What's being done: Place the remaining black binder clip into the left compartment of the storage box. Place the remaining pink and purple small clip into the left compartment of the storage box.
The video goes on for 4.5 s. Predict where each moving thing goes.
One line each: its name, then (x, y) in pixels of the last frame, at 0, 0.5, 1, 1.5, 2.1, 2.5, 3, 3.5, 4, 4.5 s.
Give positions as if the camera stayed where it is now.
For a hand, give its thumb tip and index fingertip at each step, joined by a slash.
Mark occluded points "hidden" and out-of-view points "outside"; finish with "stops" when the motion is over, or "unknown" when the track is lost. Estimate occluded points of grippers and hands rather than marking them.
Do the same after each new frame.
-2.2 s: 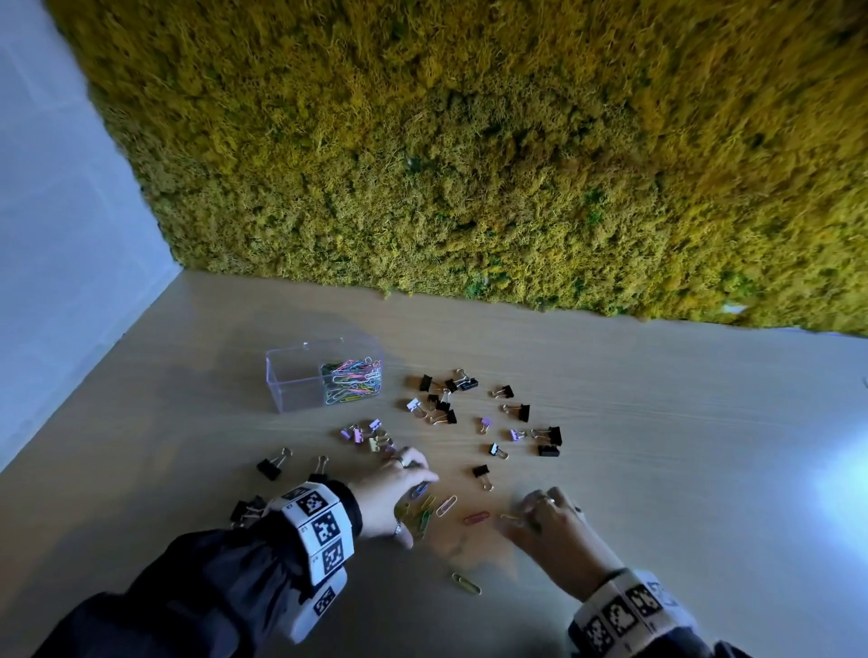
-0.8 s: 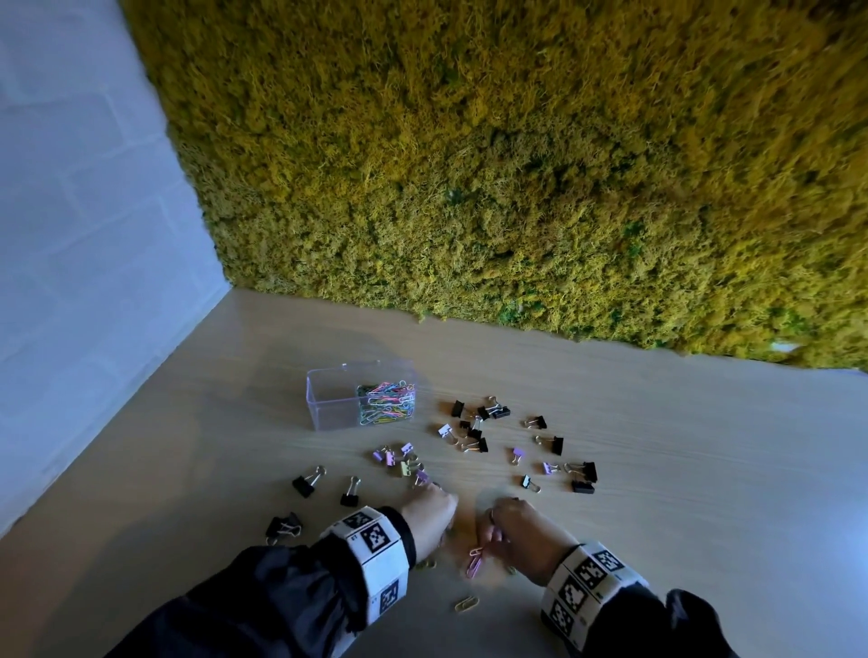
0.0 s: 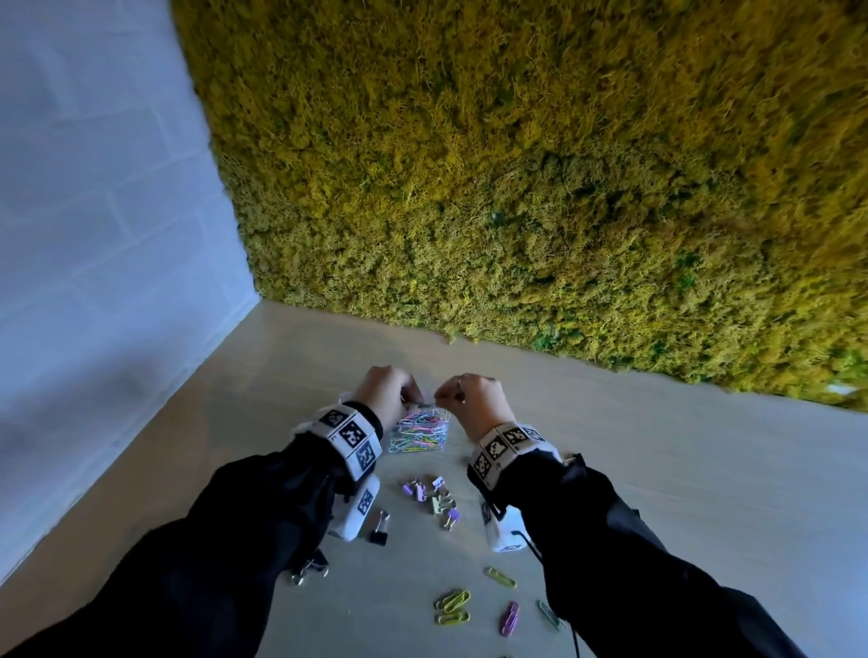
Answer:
green paper clip: (548, 615) (548, 615) (548, 615) (548, 615) (548, 615) (551, 623) (555, 635) (555, 645) (556, 634) (447, 423)
left hand: (407, 404)/(418, 402) (458, 636)/(463, 558) (455, 580)/(458, 573) (438, 586)/(455, 587) (397, 411)/(415, 408) (397, 433)/(415, 419) (364, 451)/(371, 391) (366, 455)/(376, 399) (365, 457)/(377, 400) (359, 460)/(377, 403)
right hand: (437, 397)/(436, 395) (516, 638)/(513, 554) (499, 607)/(488, 602) (508, 582)/(491, 579) (442, 394)/(437, 394) (501, 621)/(529, 582) (539, 617)/(524, 610) (505, 524)/(501, 520) (559, 643)/(567, 649) (447, 426)/(441, 427)

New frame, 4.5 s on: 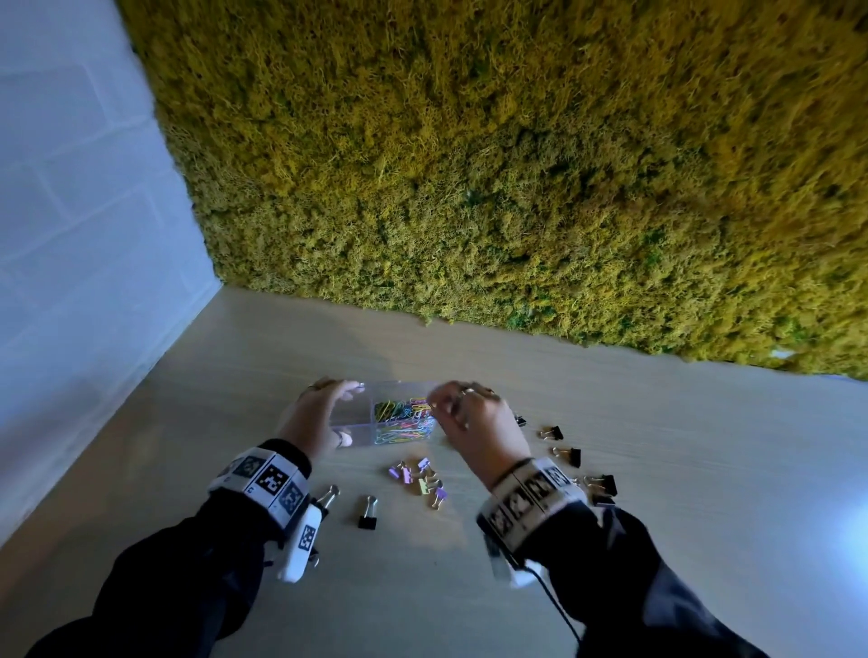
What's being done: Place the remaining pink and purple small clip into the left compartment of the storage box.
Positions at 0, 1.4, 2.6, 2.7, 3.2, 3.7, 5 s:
clear plastic storage box: (378, 414) (327, 393) (367, 420) (367, 420) (367, 420) (367, 420) (378, 425)
pile of binder clips: (423, 479) (423, 479) (502, 474) (502, 478) (497, 497) (479, 537) (465, 540)
left hand: (342, 447)/(357, 388) (296, 426)/(299, 369) (463, 542)/(477, 485) (445, 554)/(467, 501) (481, 460)/(482, 427) (427, 518)/(435, 477) (351, 451)/(351, 404)
right hand: (433, 408)/(427, 409) (377, 591)/(367, 562) (513, 497)/(536, 469) (509, 526)/(511, 502) (505, 456)/(504, 430) (496, 580)/(491, 510) (512, 516)/(508, 511)

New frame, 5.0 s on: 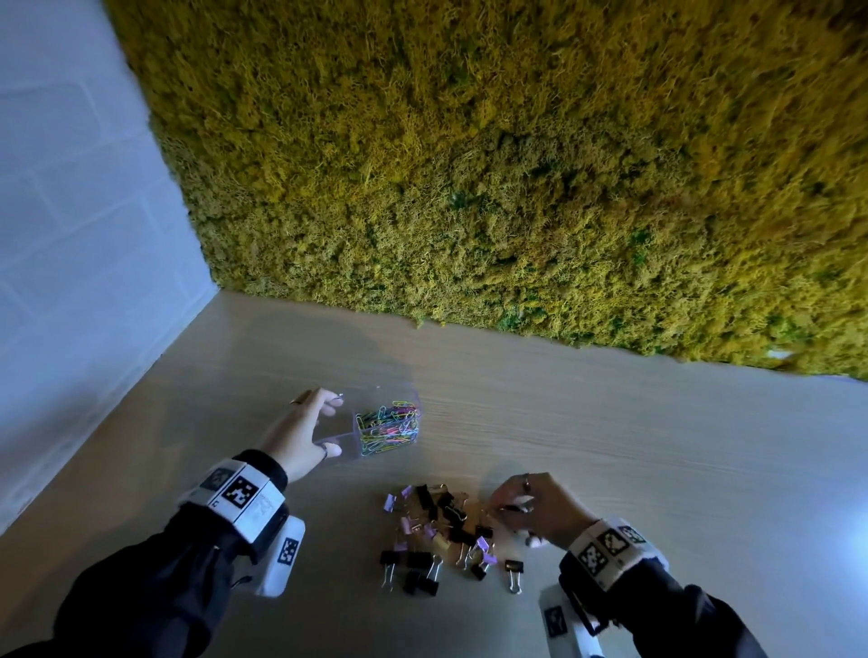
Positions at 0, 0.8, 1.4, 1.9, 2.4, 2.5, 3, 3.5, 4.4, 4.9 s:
pile of binder clips: (437, 537) (437, 537) (437, 537) (437, 537) (437, 537) (437, 537) (437, 537) (437, 537) (444, 531) (436, 515)
handful of binder clips: (515, 505) (490, 485) (400, 479) (372, 487) (377, 493) (393, 490) (314, 434) (332, 421) (339, 444) (339, 444)
left hand: (336, 450)/(337, 404) (441, 456)/(457, 473) (410, 456)/(431, 465) (385, 464)/(391, 472) (387, 473)/(420, 472) (404, 469)/(427, 479) (332, 423)/(359, 401) (314, 383)/(332, 424) (412, 582)/(405, 524) (407, 541)/(420, 476)
right hand: (494, 515)/(489, 510) (482, 471)/(478, 469) (468, 503)/(468, 464) (487, 524)/(474, 512) (453, 469)/(447, 464) (415, 474)/(406, 464) (387, 431)/(369, 366) (387, 431)/(368, 380) (486, 575)/(478, 530) (459, 554)/(438, 484)

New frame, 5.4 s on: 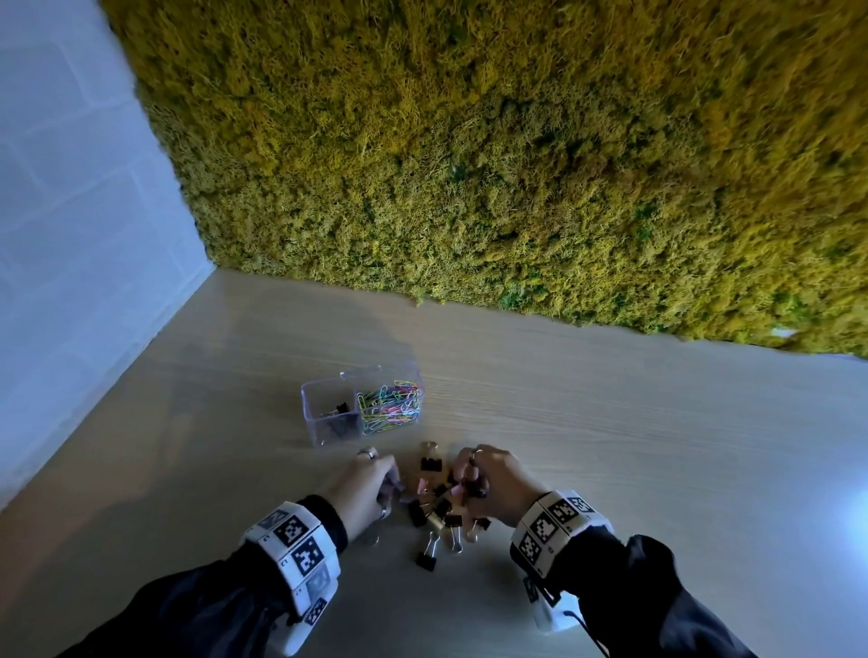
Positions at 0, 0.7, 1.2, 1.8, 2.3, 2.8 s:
handful of black binder clips: (389, 491) (374, 476) (340, 427) (319, 403) (336, 422) (336, 422)
left hand: (385, 491)/(398, 481) (388, 436)/(416, 446) (365, 406)/(386, 393) (298, 364)/(347, 384) (320, 381)/(337, 378) (392, 540)/(411, 473)
right hand: (460, 495)/(454, 479) (432, 435)/(412, 428) (408, 395)/(380, 339) (396, 406)/(374, 360) (430, 386)/(431, 348) (421, 522)/(419, 462)

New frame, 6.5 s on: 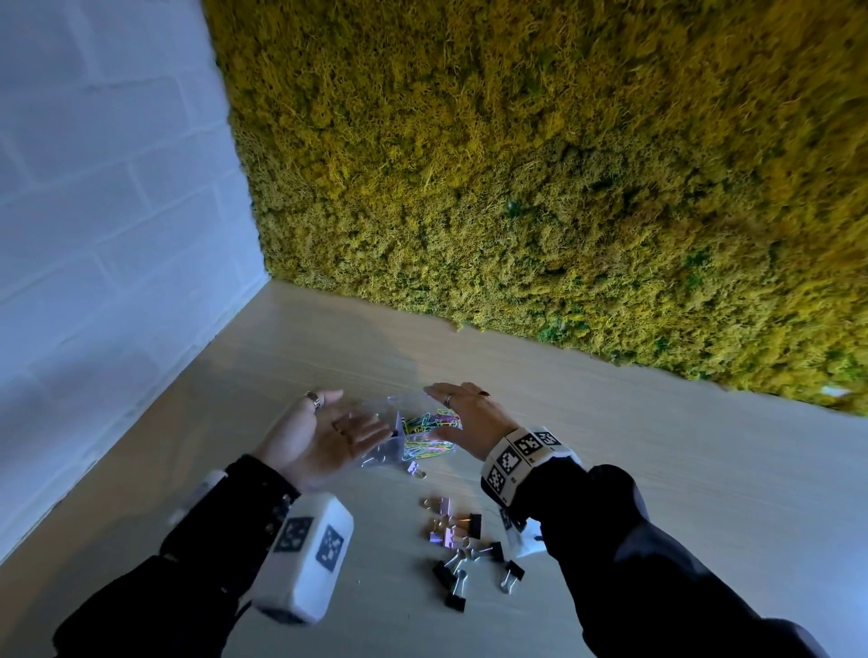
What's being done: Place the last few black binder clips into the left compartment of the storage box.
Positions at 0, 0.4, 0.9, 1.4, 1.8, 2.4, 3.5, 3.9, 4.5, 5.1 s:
pile of binder clips: (460, 549) (460, 549) (460, 549) (462, 566) (451, 554) (464, 577) stops
handful of mixed binder clips: hidden hidden hidden hidden hidden (431, 525) (406, 496) (438, 511) (369, 433) (382, 447)
left hand: (346, 393)/(369, 408) (313, 430)/(319, 392) (321, 498)/(337, 446) (415, 576)/(423, 493) (425, 540)/(429, 501) (430, 529)/(436, 523) (432, 469)/(430, 479) (446, 471)/(470, 495) (379, 430)/(393, 412) (355, 394)/(368, 409)
right hand: (428, 434)/(424, 385) (418, 468)/(422, 465) (487, 511)/(480, 487) (454, 640)/(455, 521) (454, 597)/(454, 530) (485, 558)/(474, 529) (511, 537)/(508, 534) (444, 487)/(450, 478) (434, 414)/(408, 375) (447, 394)/(429, 367)

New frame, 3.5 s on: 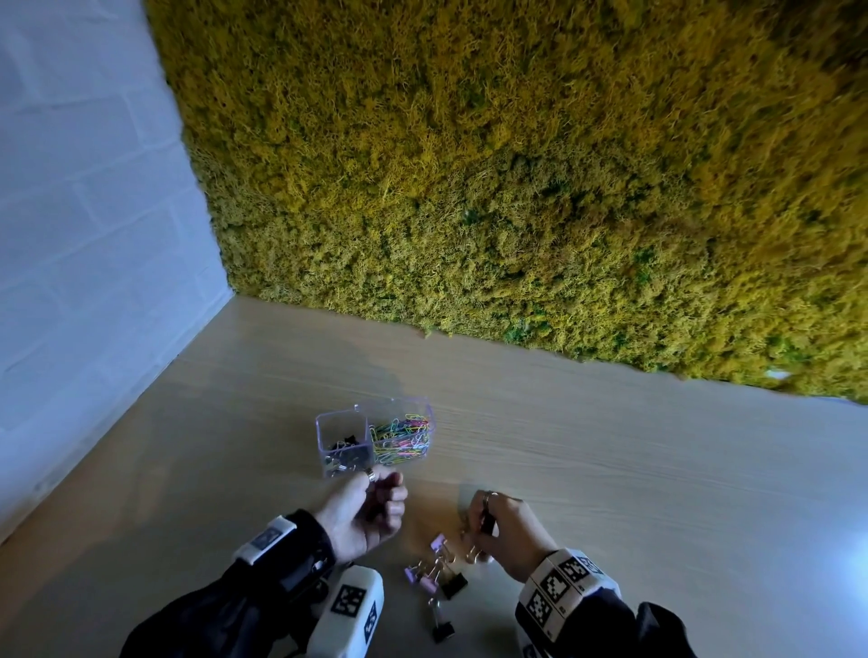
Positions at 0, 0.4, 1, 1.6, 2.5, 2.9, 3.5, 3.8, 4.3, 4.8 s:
pile of binder clips: (437, 577) (437, 577) (437, 577) (437, 577) (466, 551) (488, 526) (421, 533) (406, 519) (414, 511) (424, 502)
handful of mixed binder clips: (376, 502) (407, 514) (332, 440) (348, 454) stops
black binder clip: hidden hidden hidden hidden (454, 575) (456, 558) stops
pink binder clip: (429, 583) (429, 583) (429, 583) (429, 583) (469, 553) (490, 573) stops
small black binder clip: hidden hidden hidden hidden hidden hidden (461, 594) (461, 594) (464, 589) (431, 492)
small purple binder clip: hidden hidden hidden hidden hidden hidden hidden (527, 560) (527, 551) (464, 491)
left hand: (401, 473)/(398, 482) (414, 474)/(437, 495) (341, 436)/(357, 419) (319, 403)/(333, 417) (348, 562)/(381, 559) (393, 531)/(422, 513) (438, 501)/(443, 512) (423, 503)/(443, 502) (460, 585)/(459, 577) (443, 469)/(443, 477)
right hand: (483, 535)/(478, 531) (411, 489)/(416, 479) (401, 419)/(374, 382) (412, 398)/(394, 372) (463, 569)/(450, 563) (470, 544)/(466, 539) (419, 510)/(413, 505) (498, 544)/(498, 508) (529, 560)/(519, 556) (464, 499)/(458, 491)

